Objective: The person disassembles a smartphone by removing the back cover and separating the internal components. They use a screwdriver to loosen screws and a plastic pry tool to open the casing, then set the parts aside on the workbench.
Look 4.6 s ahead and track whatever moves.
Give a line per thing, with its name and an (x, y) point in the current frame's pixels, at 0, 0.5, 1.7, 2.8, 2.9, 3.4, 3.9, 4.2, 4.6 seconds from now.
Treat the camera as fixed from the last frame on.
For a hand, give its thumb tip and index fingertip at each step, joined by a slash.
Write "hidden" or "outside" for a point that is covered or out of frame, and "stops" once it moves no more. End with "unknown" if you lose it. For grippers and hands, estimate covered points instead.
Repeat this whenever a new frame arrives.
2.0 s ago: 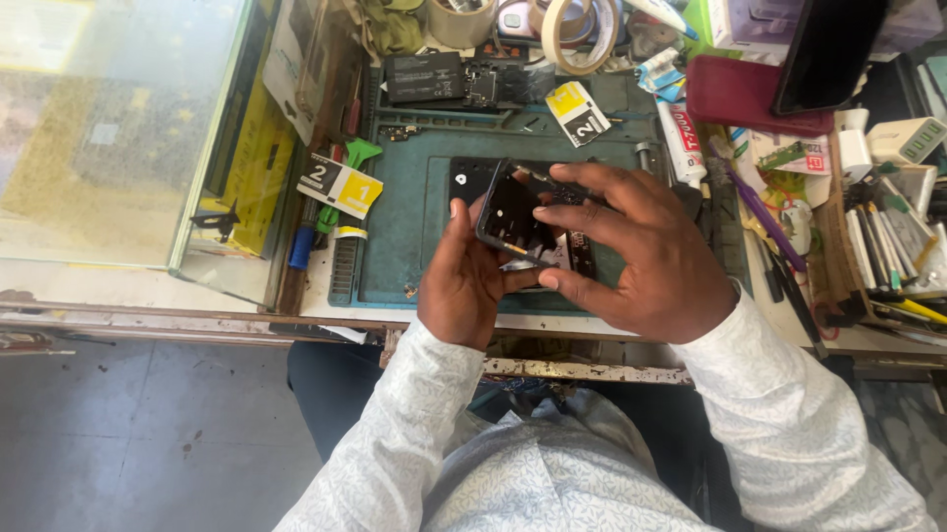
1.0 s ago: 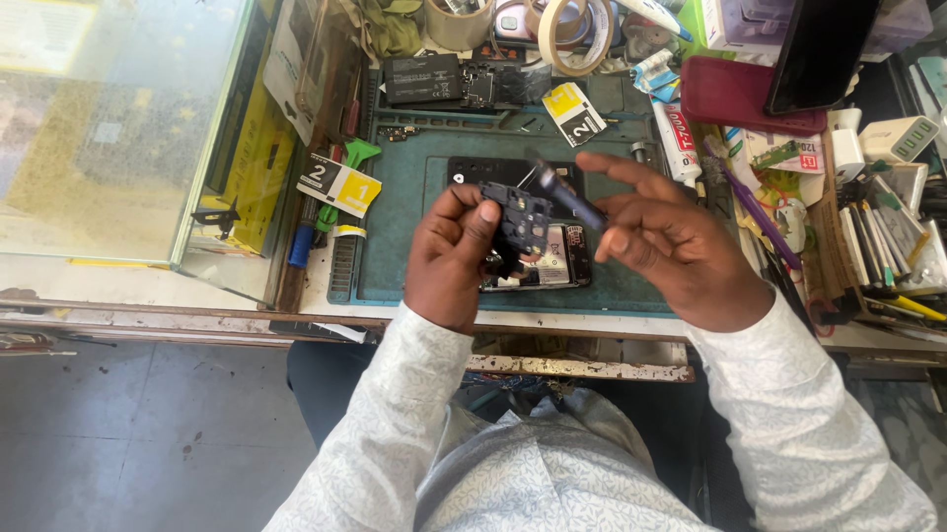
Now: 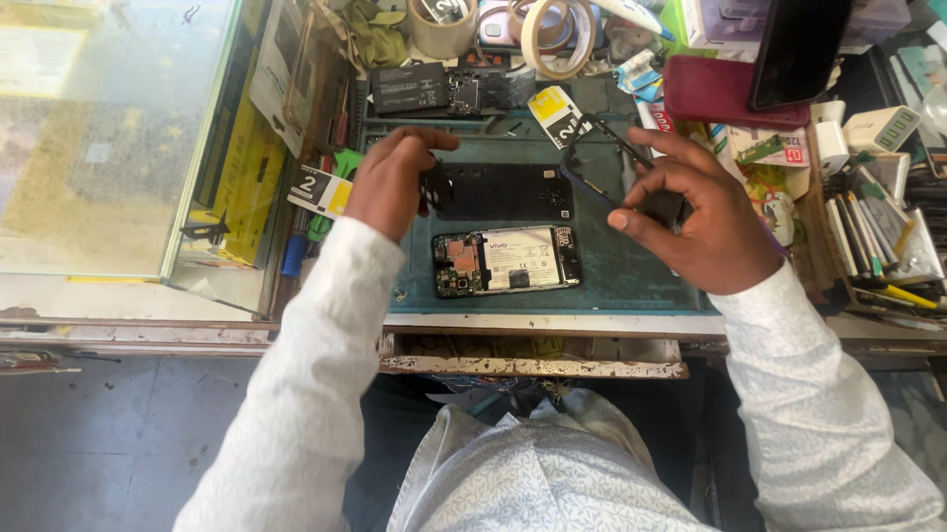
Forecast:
dark phone rim frame: (621, 177) (637, 173) (647, 174) (637, 168) (610, 164) (509, 153) (482, 154) (497, 158) (497, 158)
black motherboard cover plate: (435, 188) (472, 182) (484, 180) (480, 161) (481, 162) (465, 156) stops
left hand: (420, 144)/(456, 131) (469, 181)/(449, 141) (485, 214)/(492, 146) (475, 193)/(484, 119) (470, 189)/(484, 114) (416, 243)/(408, 161) (411, 257)/(413, 185) (408, 259)/(413, 188) (384, 254)/(398, 201)
right hand: (614, 224)/(633, 212) (621, 219)/(642, 210) (627, 222)/(647, 214) (613, 218)/(638, 202) (591, 210)/(617, 191) (505, 191)/(519, 150) (492, 199)/(502, 155) (502, 196)/(507, 146) (577, 265)/(576, 205)

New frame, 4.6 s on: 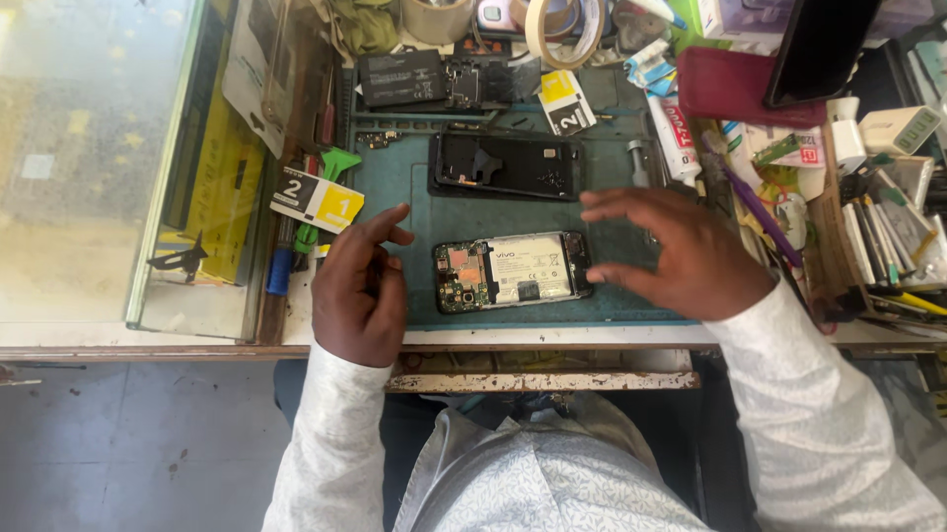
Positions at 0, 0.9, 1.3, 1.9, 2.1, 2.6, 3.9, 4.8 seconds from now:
left hand: (384, 268)/(400, 211) (490, 333)/(454, 218) (473, 302)/(461, 236) (474, 300)/(462, 234) (473, 301)/(461, 238) (472, 301)/(460, 235) (472, 302)/(461, 233) (482, 331)/(455, 204)
right hand: (590, 278)/(590, 214) (574, 313)/(576, 209) (570, 313)/(568, 222) (547, 243)/(555, 234) (565, 218)/(576, 218) (543, 245)/(555, 239) (595, 276)/(591, 210) (578, 310)/(576, 217)

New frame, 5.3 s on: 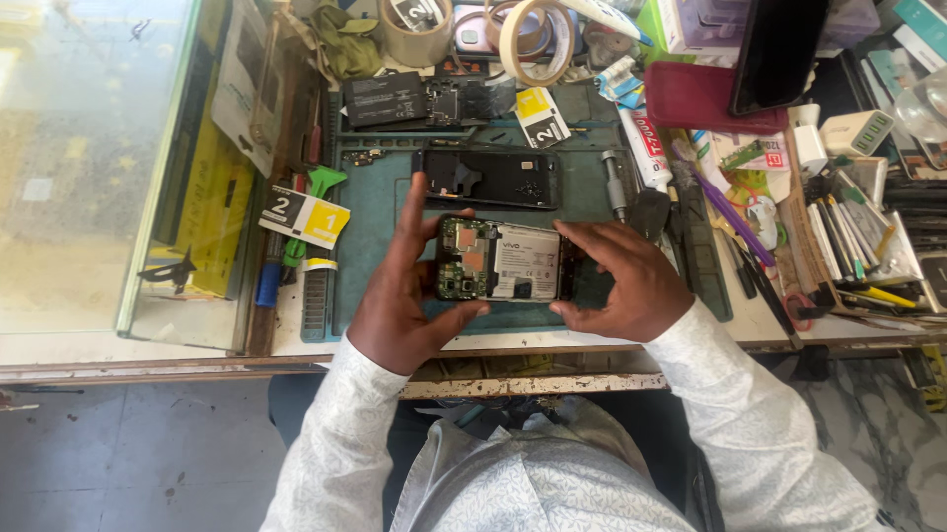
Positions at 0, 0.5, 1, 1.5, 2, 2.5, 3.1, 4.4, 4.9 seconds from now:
opened phone body with circuit board: (507, 263) (501, 267) (491, 274) stops
white vivo battery: (525, 263) (522, 267) (511, 285) (511, 286) (512, 285) (512, 283) (515, 275) stops
left hand: (481, 314)/(413, 184) (496, 311)/(466, 211) (494, 322)/(458, 222) (494, 321)/(463, 221) (494, 321)/(462, 224) (494, 320)/(462, 223) (491, 319)/(464, 224) (492, 322)/(463, 230) (493, 324)/(464, 232)
right hand: (559, 311)/(561, 219) (551, 317)/(553, 225) (483, 265)/(487, 241) (484, 259)/(490, 238) (483, 259)/(491, 238) (477, 259)/(487, 237) (494, 235)/(498, 221) (523, 322)/(534, 311) (515, 322)/(523, 300)

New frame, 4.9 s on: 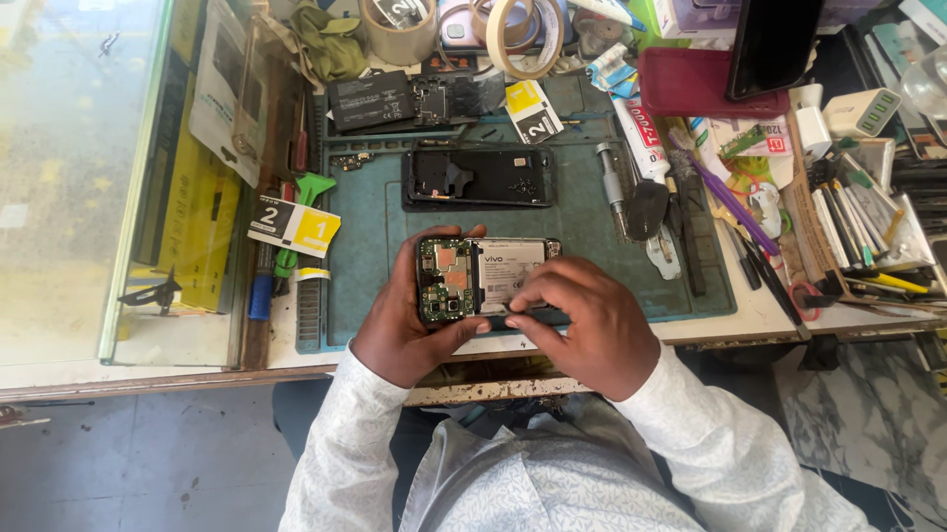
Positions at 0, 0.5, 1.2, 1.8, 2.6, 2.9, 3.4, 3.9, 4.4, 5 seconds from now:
opened phone body with circuit board: (487, 278) (486, 276) (486, 273) (483, 276) (479, 238) (474, 238) (471, 250) (479, 260) (478, 260) (489, 264)
white vivo battery: (509, 270) (509, 273) (509, 270) (502, 271) (493, 246) (494, 247) (523, 266) (547, 251) (545, 243) (559, 253)
left hand: (489, 327)/(457, 235) (492, 327)/(456, 235) (494, 318)/(455, 231) (492, 317)/(451, 230) (425, 202)/(498, 179) (411, 225)/(497, 184) (385, 222)/(487, 191) (388, 216)/(498, 193) (387, 218)/(495, 194) (388, 214)/(509, 193)
right hand: (512, 324)/(519, 302) (524, 325)/(528, 316) (516, 331)/(521, 307) (509, 323)/(528, 304) (478, 298)/(501, 299) (474, 297)/(510, 300) (523, 288)/(547, 295) (542, 252)/(557, 225) (532, 238)/(570, 227) (560, 249)/(565, 233)

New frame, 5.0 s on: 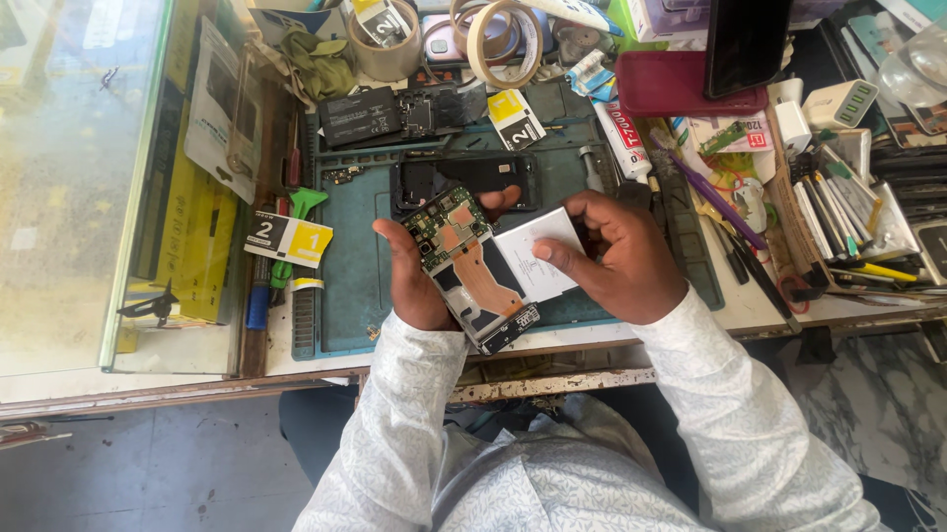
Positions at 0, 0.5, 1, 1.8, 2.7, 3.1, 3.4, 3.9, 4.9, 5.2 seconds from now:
white vivo battery: (542, 254) (546, 256) (550, 251) (510, 268) (490, 264) (492, 275) (501, 277) (496, 278) (485, 269) (495, 267)
left hand: (371, 224)/(489, 198) (368, 224)/(489, 196) (469, 221)/(474, 203) (480, 291)/(470, 239) (471, 293)/(470, 249) (460, 291)/(457, 244) (459, 293)/(464, 246) (473, 283)/(454, 241) (486, 286)/(441, 244) (460, 290)/(406, 233)
right hand: (541, 250)/(547, 234) (545, 251)/(551, 234) (546, 248)/(558, 231) (492, 281)/(512, 254) (489, 302)/(497, 274) (503, 284)/(510, 233) (507, 290)/(508, 233) (545, 266)/(518, 245) (541, 293)/(528, 246) (554, 279)/(536, 239)

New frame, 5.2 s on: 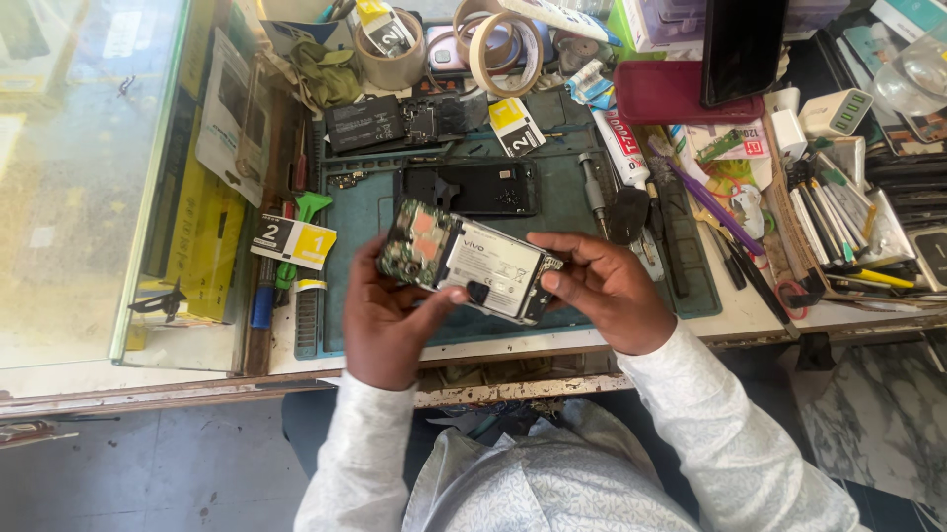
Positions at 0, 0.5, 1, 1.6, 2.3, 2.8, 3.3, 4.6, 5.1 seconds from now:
opened phone body with circuit board: (469, 263) (471, 278) (472, 281) (480, 277) (489, 278) stops
thin metal pry tool: hidden hidden hidden hidden hidden hidden hidden (701, 326) (668, 350)
left hand: (458, 292)/(405, 236) (451, 324)/(389, 232) (450, 323)/(393, 249) (517, 328)/(489, 228) (523, 315)/(489, 243) (524, 311)/(489, 240) (525, 310)/(490, 241) (526, 319)/(494, 238) (526, 322)/(500, 240)
right hand: (550, 281)/(533, 243) (538, 272)/(529, 243) (529, 310)/(520, 238) (532, 314)/(543, 225) (696, 220)/(696, 208) (646, 251)/(661, 253) (711, 201)/(722, 208) (611, 301)/(619, 292) (591, 321)/(590, 305)

